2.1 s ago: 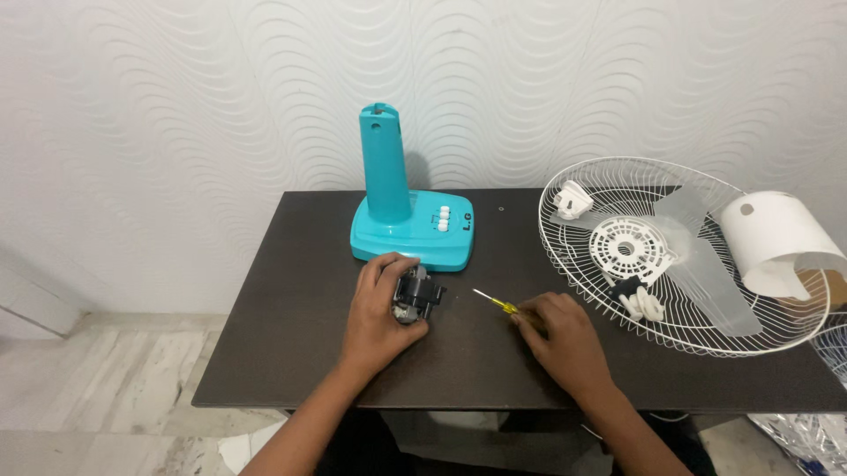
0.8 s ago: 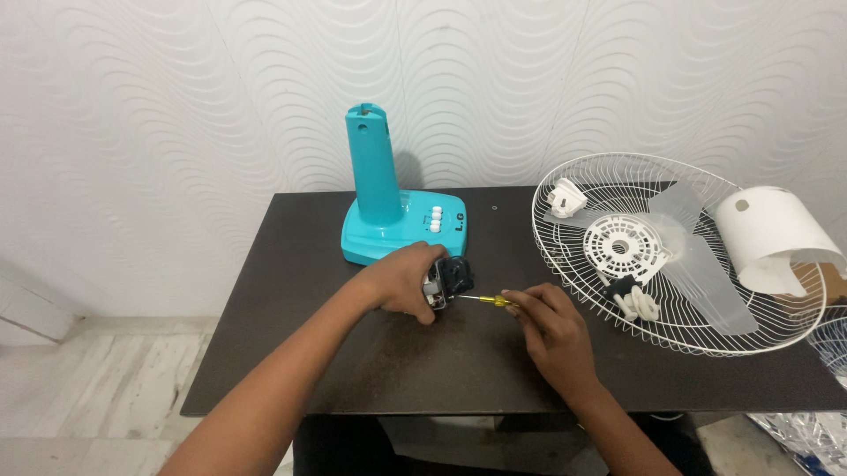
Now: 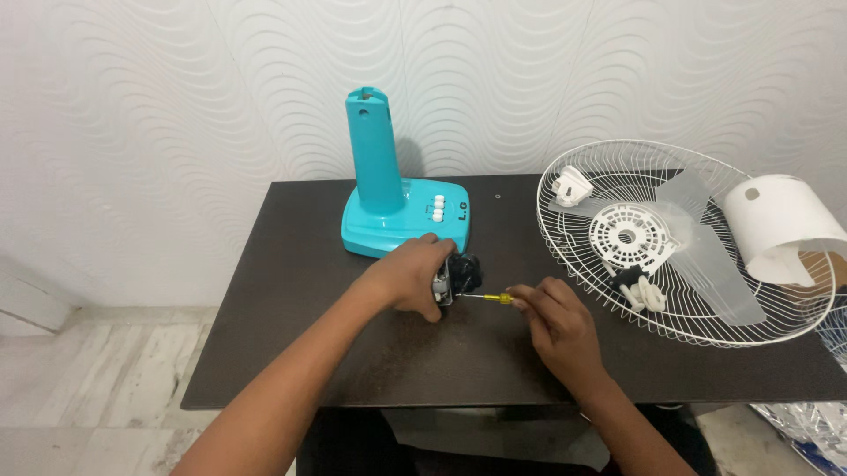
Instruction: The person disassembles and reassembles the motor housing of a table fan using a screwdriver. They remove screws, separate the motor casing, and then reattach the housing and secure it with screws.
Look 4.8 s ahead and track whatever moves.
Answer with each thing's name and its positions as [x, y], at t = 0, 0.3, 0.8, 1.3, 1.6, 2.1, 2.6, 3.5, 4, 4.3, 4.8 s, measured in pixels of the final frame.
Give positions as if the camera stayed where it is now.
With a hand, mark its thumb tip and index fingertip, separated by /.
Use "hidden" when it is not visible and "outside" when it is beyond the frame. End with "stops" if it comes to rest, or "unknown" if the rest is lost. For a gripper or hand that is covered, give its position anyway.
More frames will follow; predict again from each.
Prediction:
right hand: [518, 302]/[511, 291] [514, 316]/[517, 290] [509, 296]/[505, 297] [510, 307]/[510, 297] [506, 301]/[509, 319] [503, 316]/[504, 291] [511, 306]/[501, 288] [504, 301]/[509, 291] [509, 302]/[510, 293] [504, 301]/[512, 296] [504, 311]/[510, 284]

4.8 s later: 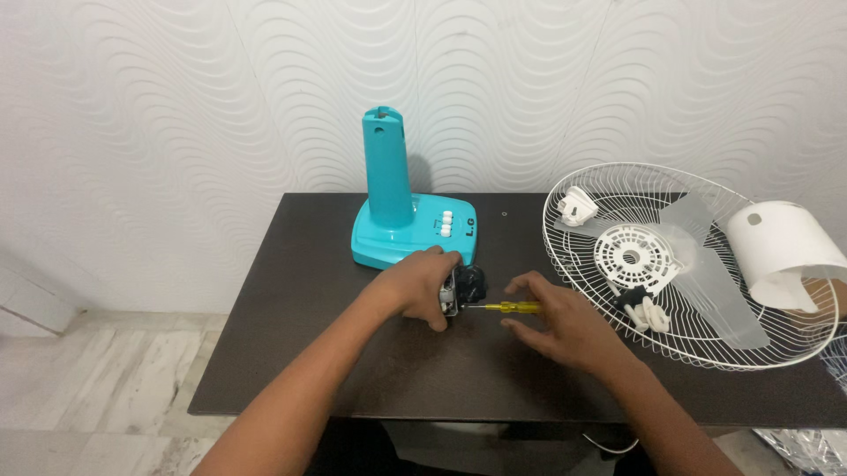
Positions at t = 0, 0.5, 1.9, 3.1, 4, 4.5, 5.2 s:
metal fan motor with black gearbox: [459, 290] [459, 289] [459, 290] [458, 299] [459, 298] [440, 296] [421, 311]
yellow-handled screwdriver: [506, 307] [504, 303] [495, 301] [469, 313] [528, 309] [538, 303] [544, 301]
left hand: [436, 331]/[452, 271] [435, 331]/[453, 273] [438, 332]/[454, 275] [436, 340]/[457, 272] [446, 345]/[461, 269] [440, 332]/[449, 253] [432, 329]/[427, 284]
right hand: [508, 324]/[514, 297] [509, 314]/[518, 309] [505, 321]/[509, 308] [490, 328]/[490, 319] [532, 321]/[530, 302] [523, 328]/[520, 301] [519, 331]/[519, 304]

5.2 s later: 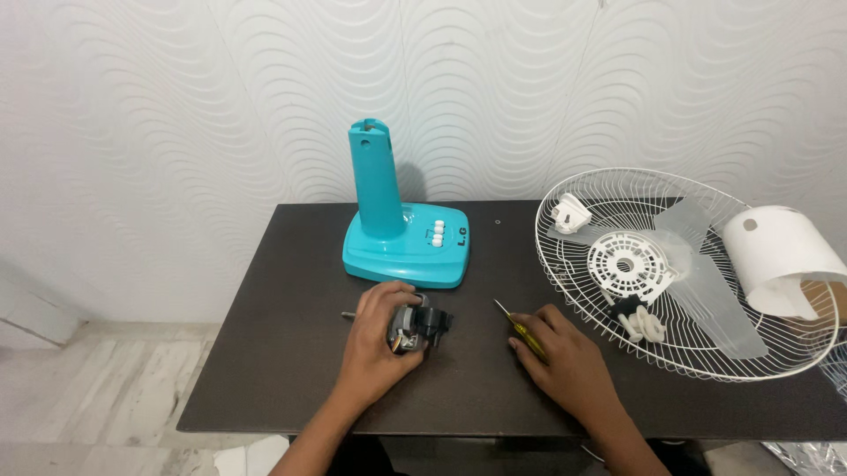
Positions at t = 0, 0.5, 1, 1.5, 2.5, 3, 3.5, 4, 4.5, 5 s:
metal fan motor with black gearbox: [414, 324] [372, 318] [339, 313] [398, 320] [415, 326] [402, 324] stops
left hand: [423, 345]/[417, 300] [398, 338]/[344, 282] [371, 321]/[293, 286] [411, 341]/[393, 273] [445, 347]/[426, 287] [548, 357]/[554, 335] [529, 277]/[551, 263] [548, 276]/[545, 267] [549, 276]/[543, 270] [527, 252]/[520, 249]
right hand: [513, 345]/[513, 316] [512, 346]/[514, 316] [513, 342]/[516, 317] [528, 332]/[532, 301] [591, 332]/[596, 322] [609, 327]/[615, 317] [608, 330]/[613, 319] [603, 331]/[609, 320] [602, 331]/[606, 324] [595, 334]/[608, 326]

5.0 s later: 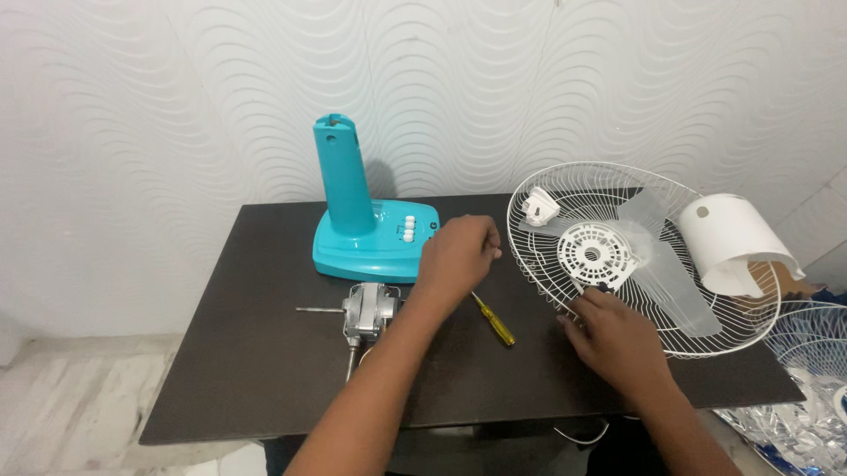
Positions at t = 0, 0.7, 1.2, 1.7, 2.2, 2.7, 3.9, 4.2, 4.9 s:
metal fan motor with black gearbox: [371, 311] [371, 311] [371, 311] [381, 317] [413, 299] [413, 301] [408, 306] stops
small metal screw: hidden [438, 274] [502, 218] [531, 320] [493, 307] stops
left hand: [496, 247]/[490, 244] [442, 282]/[428, 275] [448, 282]/[436, 249] [389, 348]/[398, 288] [436, 319]/[425, 274] [429, 326]/[429, 285] [425, 318]/[422, 279] [426, 319]/[422, 278] [432, 322]/[419, 279]
right hand: [564, 324]/[575, 316] [440, 291]/[440, 272] [512, 230]/[507, 220] [549, 332]/[536, 320] [503, 316]/[494, 302] [501, 318]/[495, 306] stops

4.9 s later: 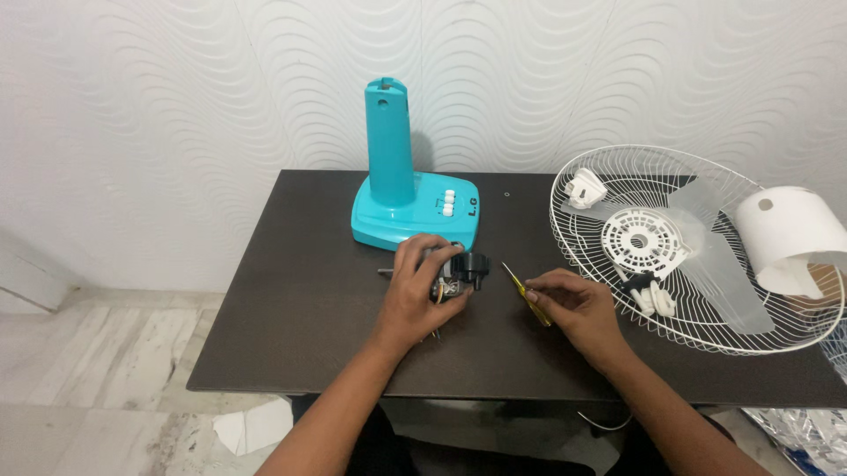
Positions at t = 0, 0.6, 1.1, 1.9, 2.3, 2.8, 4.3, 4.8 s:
small metal screw: [525, 288] [524, 288] [523, 289] [520, 288] [488, 295] [479, 297] [471, 284] hidden
left hand: [469, 296]/[459, 251] [468, 293]/[459, 250] [467, 293]/[456, 250] [467, 299]/[440, 248] [477, 310]/[472, 260] [473, 306]/[468, 258] [476, 301]/[459, 251] [473, 300]/[460, 250]
right hand: [532, 297]/[525, 285] [530, 298]/[523, 288] [531, 300]/[524, 290] [528, 295]/[525, 284] [502, 304]/[500, 290] [486, 308]/[487, 296] [476, 287]/[477, 277] [482, 290]/[484, 276]

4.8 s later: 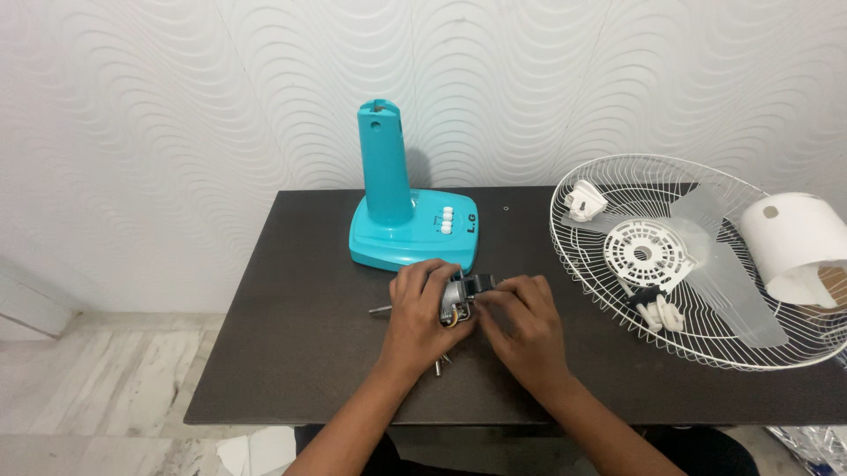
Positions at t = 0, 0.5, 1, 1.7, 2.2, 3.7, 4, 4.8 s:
yellow-handled screwdriver: hidden hidden hidden hidden hidden [536, 293] [529, 296] [508, 300]
right hand: [480, 307]/[483, 293] [478, 308]/[479, 296] [479, 314]/[474, 296] [484, 308]/[480, 297] [478, 308]/[479, 297] [540, 305]/[539, 289] [546, 310]/[535, 284] [525, 310]/[512, 289]

